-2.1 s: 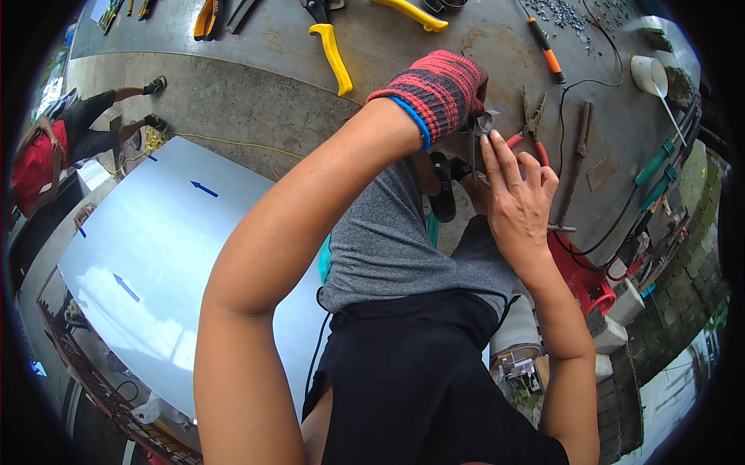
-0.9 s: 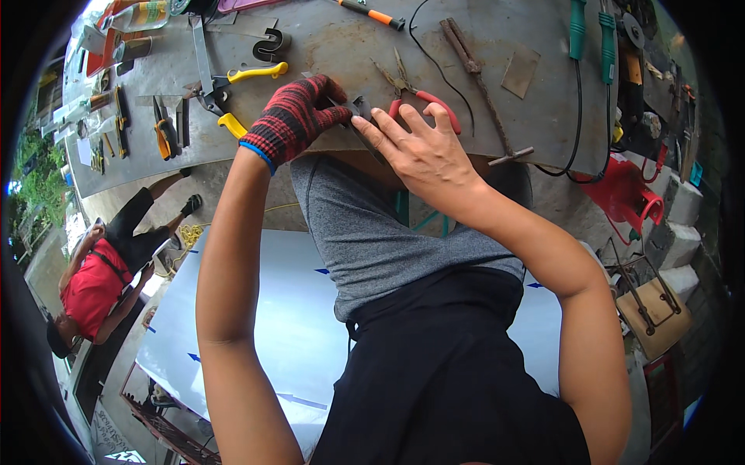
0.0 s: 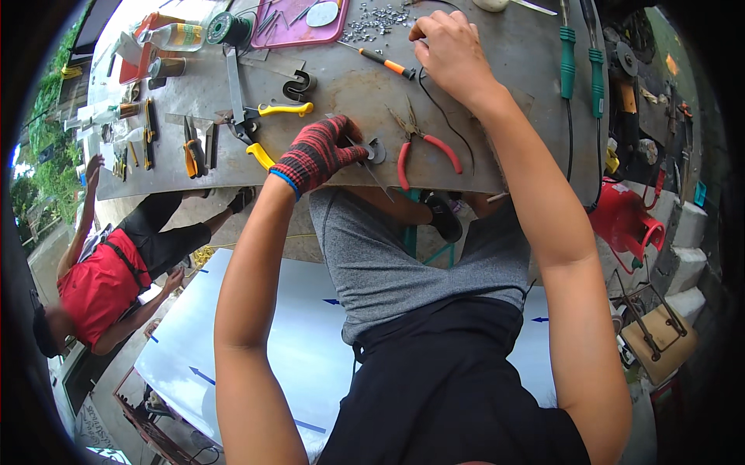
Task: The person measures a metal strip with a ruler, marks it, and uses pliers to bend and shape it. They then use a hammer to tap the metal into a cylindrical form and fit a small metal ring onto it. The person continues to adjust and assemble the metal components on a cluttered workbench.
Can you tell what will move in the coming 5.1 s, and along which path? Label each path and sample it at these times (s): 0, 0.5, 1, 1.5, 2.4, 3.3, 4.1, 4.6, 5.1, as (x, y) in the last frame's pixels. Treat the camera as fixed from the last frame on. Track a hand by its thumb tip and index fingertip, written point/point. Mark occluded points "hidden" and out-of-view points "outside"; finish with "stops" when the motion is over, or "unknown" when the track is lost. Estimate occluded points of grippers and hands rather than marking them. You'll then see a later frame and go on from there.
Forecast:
flat silver metal applicator strip: (533, 7) (533, 7) (533, 7) (533, 7) (533, 7) (533, 7) (533, 7) (533, 7) (551, 19)
right hand: (420, 44)/(415, 36) (397, 33)/(400, 26) (405, 30)/(401, 26) (399, 29)/(393, 27) (382, 32)/(382, 30) (389, 53)/(385, 39) (404, 140)/(407, 130) (522, 22)/(539, 20) outside

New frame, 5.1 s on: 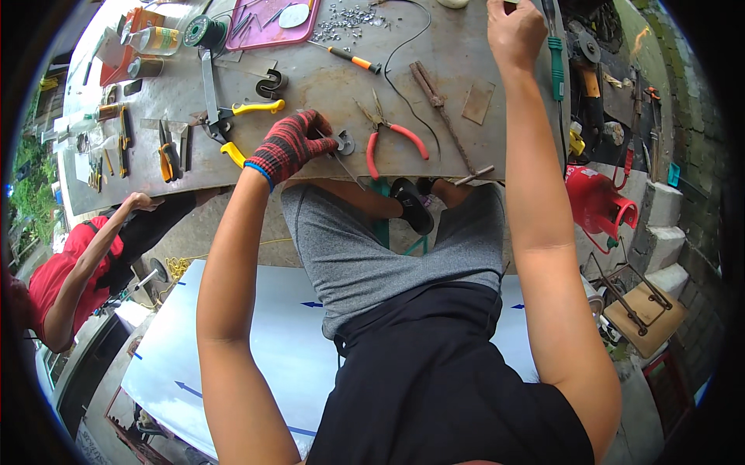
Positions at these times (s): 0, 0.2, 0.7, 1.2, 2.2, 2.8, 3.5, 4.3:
flat silver metal applicator strip: (507, 10) (517, 16) (394, 156) (382, 157) (378, 140) (380, 148) (383, 145) (384, 141)
right hand: outside (516, 14)/(516, 9) (400, 163)/(401, 150) (383, 164)/(385, 150) (384, 148)/(384, 136) (387, 153)/(386, 141) (388, 148)/(389, 139) (389, 143)/(390, 136)

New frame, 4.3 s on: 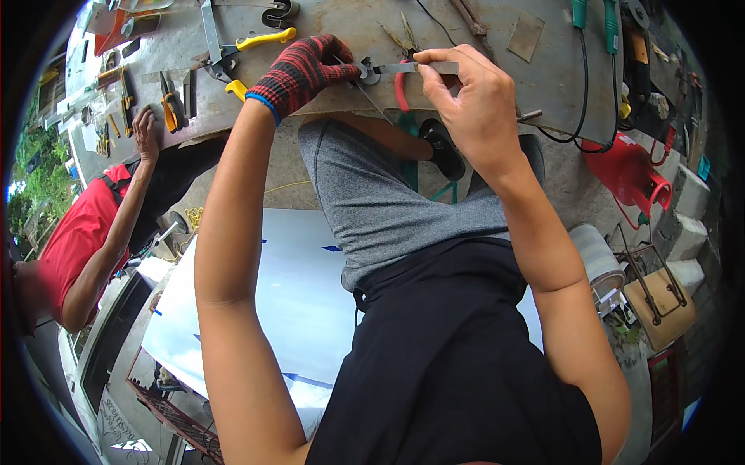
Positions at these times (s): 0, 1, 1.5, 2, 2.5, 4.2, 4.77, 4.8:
small curved sheet-metal piece with strip: (368, 72) (369, 71) (368, 72) (368, 71) (363, 79) (334, 98) (362, 77) (364, 74)
flat silver metal applicator strip: (417, 67) (420, 60) (416, 58) (417, 64) outside outside hidden hidden
rusty soldering iron with bent tip: hidden hidden hidden hidden hidden (687, 86) hidden (694, 106)
left hand: (354, 73)/(345, 62) (352, 72)/(344, 63) (354, 73)/(344, 63) (354, 72)/(344, 62) (351, 81)/(338, 69) (323, 104)/(315, 84) (349, 77)/(340, 67) (350, 76)/(340, 66)

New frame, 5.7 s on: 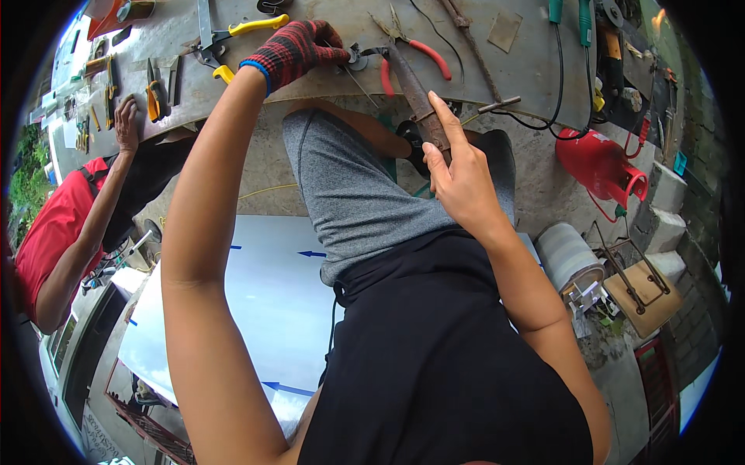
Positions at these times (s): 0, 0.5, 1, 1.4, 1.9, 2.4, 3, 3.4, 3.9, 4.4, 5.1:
left hand: (345, 58)/(336, 50) (345, 58)/(335, 50) (339, 58)/(331, 48) (339, 58)/(331, 48) (342, 60)/(332, 48) (344, 55)/(333, 47) (339, 60)/(330, 50) stops
right hand: (429, 149)/(436, 98) (425, 149)/(432, 96) (418, 156)/(428, 104) (416, 157)/(428, 105) (427, 148)/(437, 95) (429, 136)/(431, 86) (424, 140)/(429, 86) (426, 140)/(430, 90) (434, 136)/(432, 81) (442, 133)/(437, 79) (436, 133)/(430, 78)

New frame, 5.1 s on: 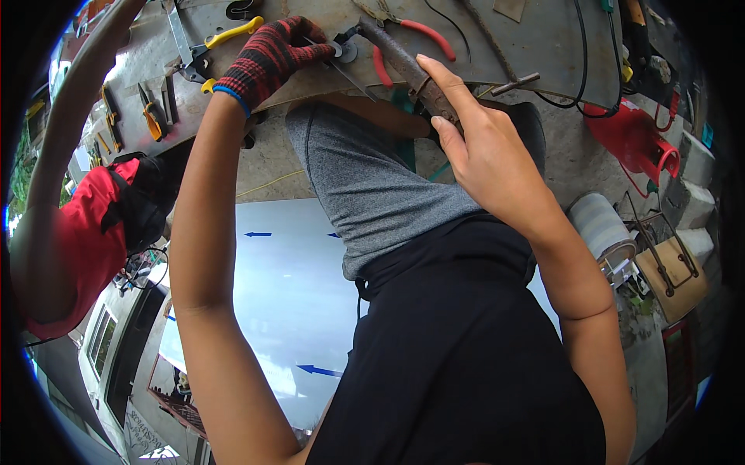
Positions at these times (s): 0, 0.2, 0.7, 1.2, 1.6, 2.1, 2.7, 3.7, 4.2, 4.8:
small curved sheet-metal piece with strip: (345, 51) (344, 51) (344, 50) (343, 50) (332, 60) (323, 70) (313, 86) (303, 92) (304, 89) (330, 67)
rusty soldering iron with bent tip: (411, 71) (410, 73) (410, 79) (536, 48) (654, 38) hidden hidden hidden hidden hidden
left hand: (326, 52)/(318, 43) (325, 51)/(317, 42) (325, 51)/(318, 42) (327, 52)/(318, 42) (319, 63)/(309, 51) (309, 76)/(303, 61) (299, 94)/(290, 75) (289, 100)/(281, 78) (292, 97)/(283, 77) (317, 70)/(306, 58)
right hand: (443, 125)/(430, 63) (437, 130)/(429, 69) (437, 132)/(430, 67) (538, 107)/(546, 59) (639, 90)/(634, 76) unknown

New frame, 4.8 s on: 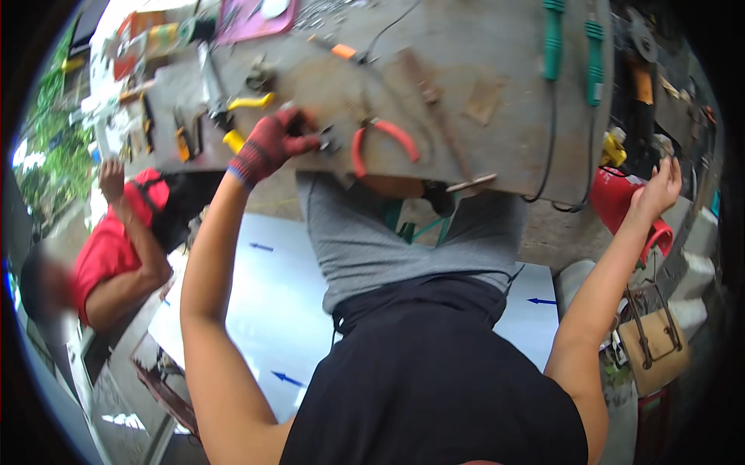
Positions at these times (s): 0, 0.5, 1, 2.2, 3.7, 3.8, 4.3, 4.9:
small curved sheet-metal piece with strip: (327, 141) (345, 125) (345, 126) (308, 193) (349, 330) (352, 331) (334, 331) (352, 306)
left hand: (316, 144)/(310, 129) (333, 128)/(329, 114) (331, 122)/(329, 104) (293, 194)/(288, 191) (338, 314)/(332, 324) (341, 316)/(335, 327) (327, 349)/(301, 283) (331, 306)/(364, 293)
right hand: (665, 158)/(671, 156) (607, 219)/(623, 212) (536, 228)/(540, 216) (451, 252)/(446, 246) (351, 333)/(337, 330) (354, 331)/(344, 329) (342, 335)/(343, 334) (346, 353)/(317, 350)

